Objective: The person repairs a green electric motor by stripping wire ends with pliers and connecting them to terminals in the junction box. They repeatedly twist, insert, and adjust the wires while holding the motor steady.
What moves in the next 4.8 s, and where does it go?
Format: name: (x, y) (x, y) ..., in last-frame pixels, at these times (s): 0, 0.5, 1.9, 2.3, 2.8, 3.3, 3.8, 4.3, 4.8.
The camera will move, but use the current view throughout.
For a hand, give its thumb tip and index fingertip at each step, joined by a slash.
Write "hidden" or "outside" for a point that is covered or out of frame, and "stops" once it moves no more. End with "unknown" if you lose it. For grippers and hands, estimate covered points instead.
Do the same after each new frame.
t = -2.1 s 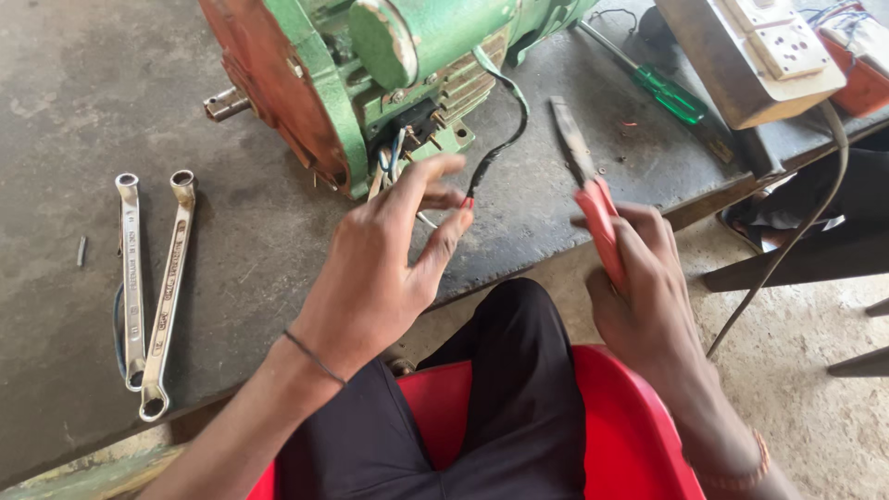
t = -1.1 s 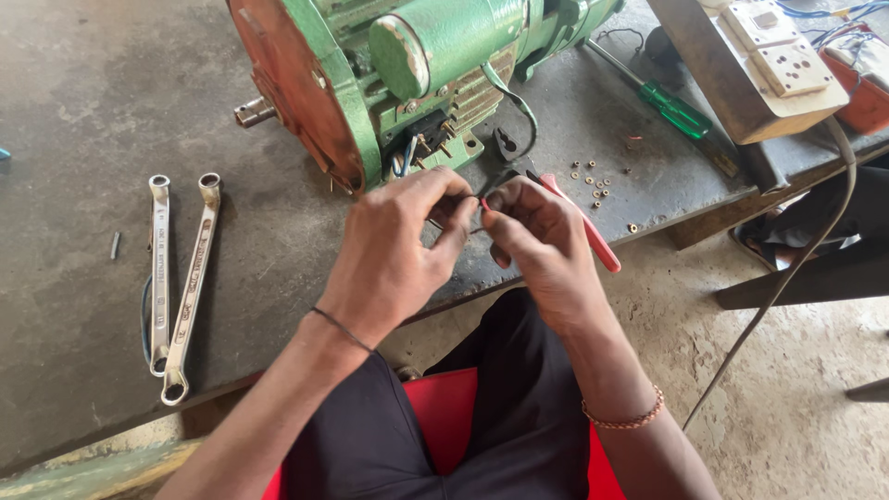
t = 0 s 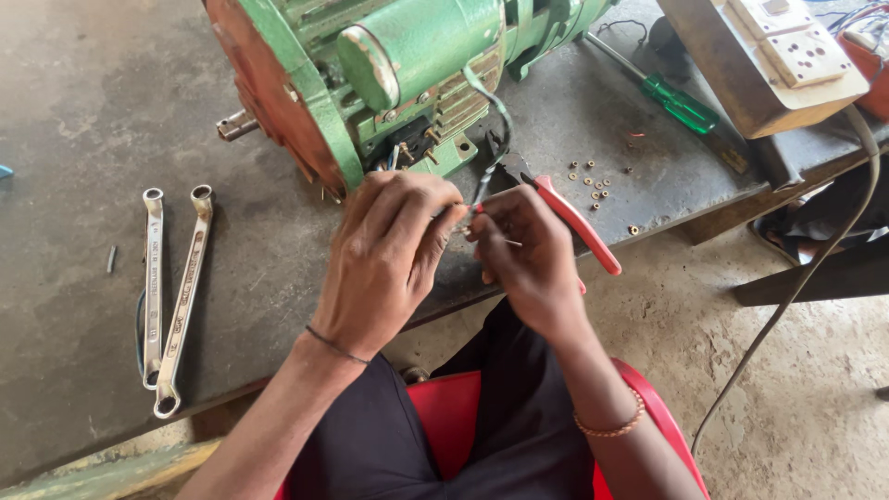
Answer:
black sleeved cable with red and black wire ends: (492, 167) (481, 156) (490, 145) (492, 142) (498, 139) (491, 138) (494, 121) (495, 121) (479, 122)
left hand: (462, 209)/(452, 199) (481, 204)/(463, 183) (454, 204)/(462, 170) (458, 211)/(468, 179) (470, 203)/(469, 181) (472, 210)/(463, 195) (463, 190)/(442, 177) (463, 167)/(300, 121) (458, 153)/(301, 108)
right hand: (479, 224)/(481, 217) (513, 205)/(528, 152) (475, 203)/(479, 182) (492, 199)/(487, 181) (488, 189)/(489, 179) (487, 190)/(484, 181) (480, 166)/(485, 159) (459, 162)/(460, 137) (461, 125)/(456, 110)

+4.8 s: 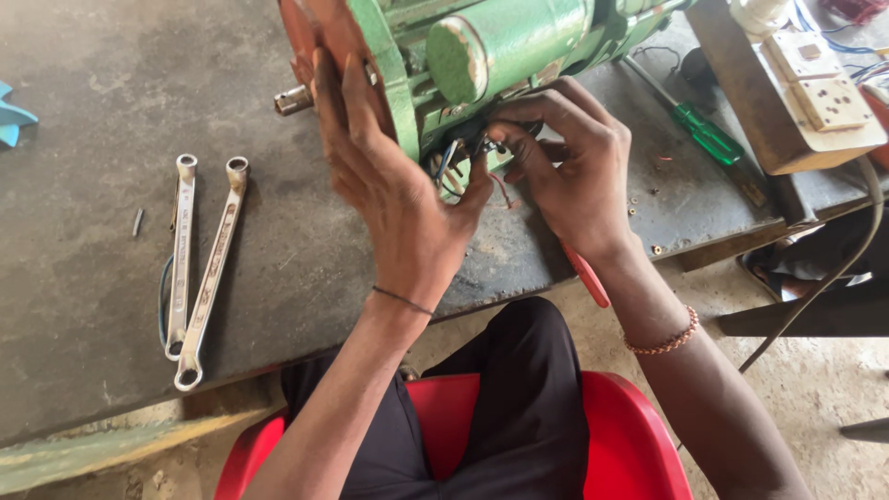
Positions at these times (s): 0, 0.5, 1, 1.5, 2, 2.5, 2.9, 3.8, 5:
green electric motor: (456, 49) (456, 47) (459, 47) (462, 44) (469, 41) (474, 36) stops
black sleeved cable with red and black wire ends: (520, 128) (524, 121) (523, 121) (532, 114) (531, 113) (539, 111) (539, 108) stops
left hand: (492, 156)/(354, 92) (493, 158)/(354, 101) (493, 148)/(336, 91) (495, 148)/(343, 83) (491, 149)/(357, 83) (502, 142)/(367, 76) (506, 146)/(375, 81) (493, 147)/(372, 85) (491, 137)/(486, 134)
right hand: (501, 128)/(499, 113) (508, 129)/(510, 118) (512, 128)/(501, 117) (507, 155)/(502, 140) (522, 154)/(508, 117) (519, 151)/(516, 128) (511, 151)/(521, 133) (506, 120)/(502, 148) (505, 123)/(499, 135)

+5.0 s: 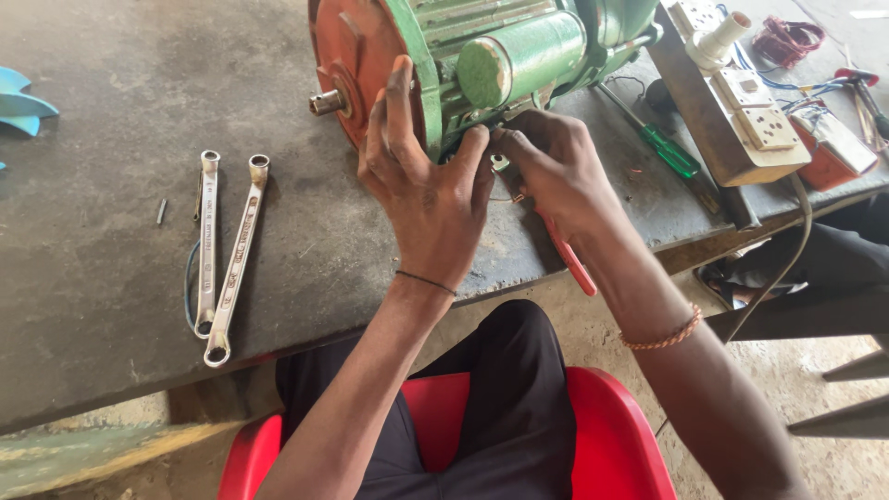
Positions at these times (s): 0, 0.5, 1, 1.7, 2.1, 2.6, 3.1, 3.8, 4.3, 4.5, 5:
green electric motor: (478, 51) (477, 51) (469, 52) (439, 37) (439, 30) (473, 41) (480, 59) (479, 71) stops
black sleeved cable with red and black wire ends: (531, 115) (534, 117) (522, 118) (511, 112) (499, 109) (513, 119) (513, 112) (535, 138) (537, 151) (518, 160) (521, 157)
left hand: (488, 145)/(484, 142) (484, 156)/(473, 148) (467, 160)/(457, 157) (434, 164)/(415, 146) (414, 176)/(404, 148) (445, 188)/(421, 154) (432, 199)/(416, 166) (495, 230)/(514, 184) (507, 220)/(544, 187) (497, 234)/(519, 221) (513, 239)/(515, 221)
right hand: (499, 133)/(493, 144) (515, 171)/(495, 139) (489, 173)/(486, 148) (455, 150)/(477, 127) (442, 137)/(451, 131) (448, 134)/(446, 122) (464, 144)/(475, 151) (545, 219)/(561, 198) (528, 227)/(539, 203) (520, 252)/(515, 252) (527, 268)/(548, 226)

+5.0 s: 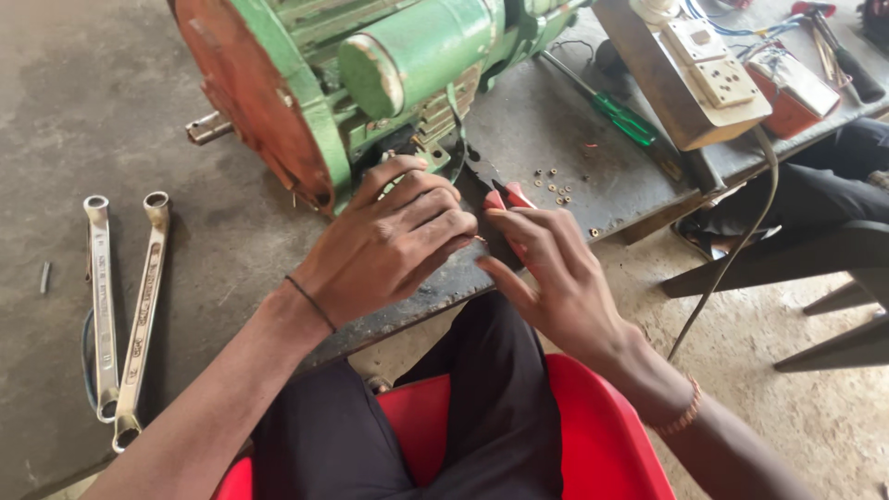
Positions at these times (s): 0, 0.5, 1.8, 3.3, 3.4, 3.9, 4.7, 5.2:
red-handled pliers: (510, 204) (510, 204) (596, 260) (559, 316) (563, 314) (568, 282) (607, 284) (573, 300)
left hand: (467, 242)/(466, 223) (448, 247)/(461, 239) (473, 245)/(476, 229) (456, 241)/(462, 240) (459, 239)/(462, 234) (471, 241)/(469, 232) (469, 238)/(463, 240) (451, 227)/(455, 235)
right hand: (487, 269)/(503, 224) (489, 251)/(479, 256) (626, 293)/(593, 254) (608, 374)/(563, 336) (622, 382)/(570, 339) (587, 308)/(573, 277) (621, 334)/(601, 287) (593, 371)/(567, 338)

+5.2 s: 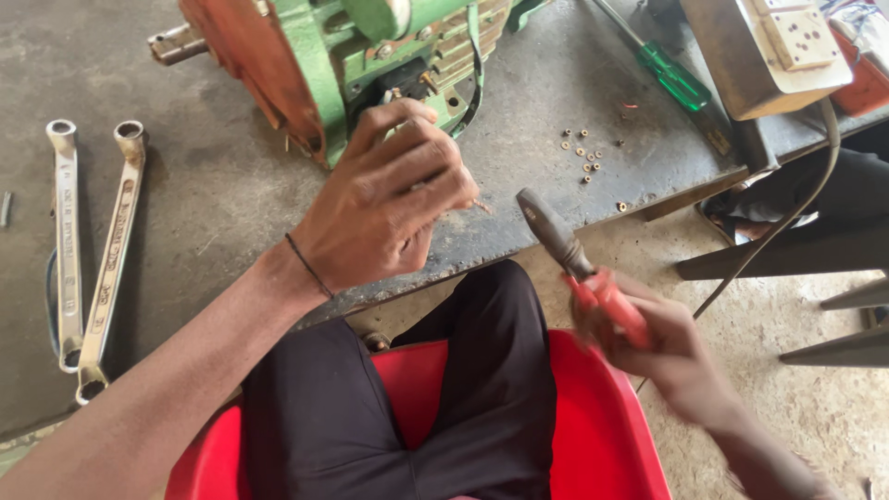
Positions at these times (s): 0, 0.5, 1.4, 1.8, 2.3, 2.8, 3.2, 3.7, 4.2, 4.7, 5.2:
red-handled pliers: (586, 281) (580, 254) (591, 270) (572, 283) (589, 262) (572, 280) (608, 207) (550, 168) (555, 181) stops
green electric motor: (371, 15) (371, 15) (371, 15) (371, 15) (371, 15) (371, 15) (371, 15) (371, 15) (371, 15) (371, 15) outside
black sleeved cable with red and black wire ends: (474, 108) (466, 116) (481, 111) (480, 111) (477, 110) (479, 108) (476, 122) (486, 106) (486, 92) (484, 65) (481, 65)
left hand: (461, 190)/(464, 199) (463, 193)/(460, 198) (475, 197)/(477, 202) (468, 197)/(476, 207) (465, 193)/(463, 205) (463, 195)/(466, 207) (454, 234)/(448, 147) (477, 203)/(492, 169) (452, 164)/(438, 138) (430, 123)/(390, 86) (435, 118)/(278, 19)
right hand: (597, 354)/(574, 318) (599, 300)/(581, 252) (623, 307)/(593, 263) (605, 338)/(576, 296) (606, 295)/(591, 258) (604, 345)/(588, 323) (616, 277)/(603, 230) (568, 192)/(567, 147) (478, 142)/(463, 127) (468, 86)/(473, 70) (456, 75)/(466, 63)

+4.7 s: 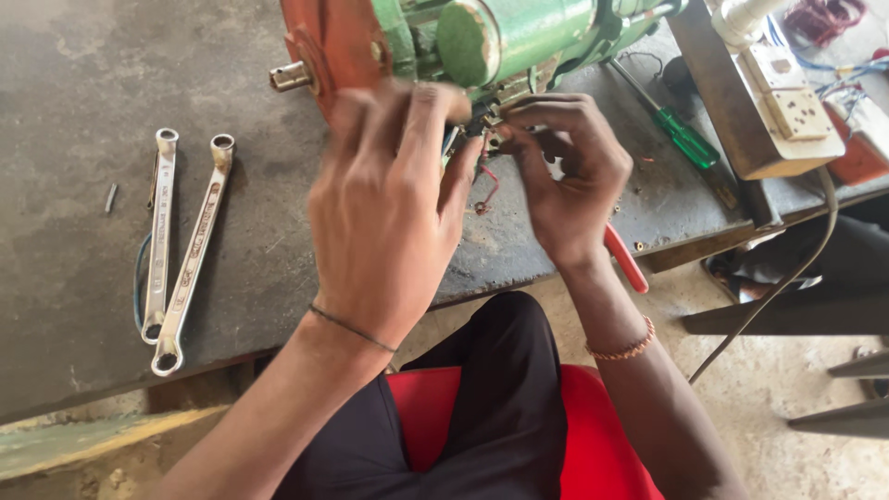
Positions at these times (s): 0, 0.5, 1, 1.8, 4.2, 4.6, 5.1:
green electric motor: (460, 47) (457, 41) (458, 41) (475, 34) (432, 21) (449, 28) (454, 31)
left hand: (475, 155)/(445, 122) (474, 154)/(366, 60) (480, 144)/(346, 58) (492, 144)/(370, 54) (414, 168)/(293, 72) (469, 149)/(333, 61) (490, 147)/(346, 58)
right hand: (508, 128)/(515, 114) (498, 118)/(508, 108) (497, 137)/(507, 135) (518, 142)/(531, 119) (437, 126)/(447, 106) (495, 125)/(493, 114) (476, 145)/(487, 118)

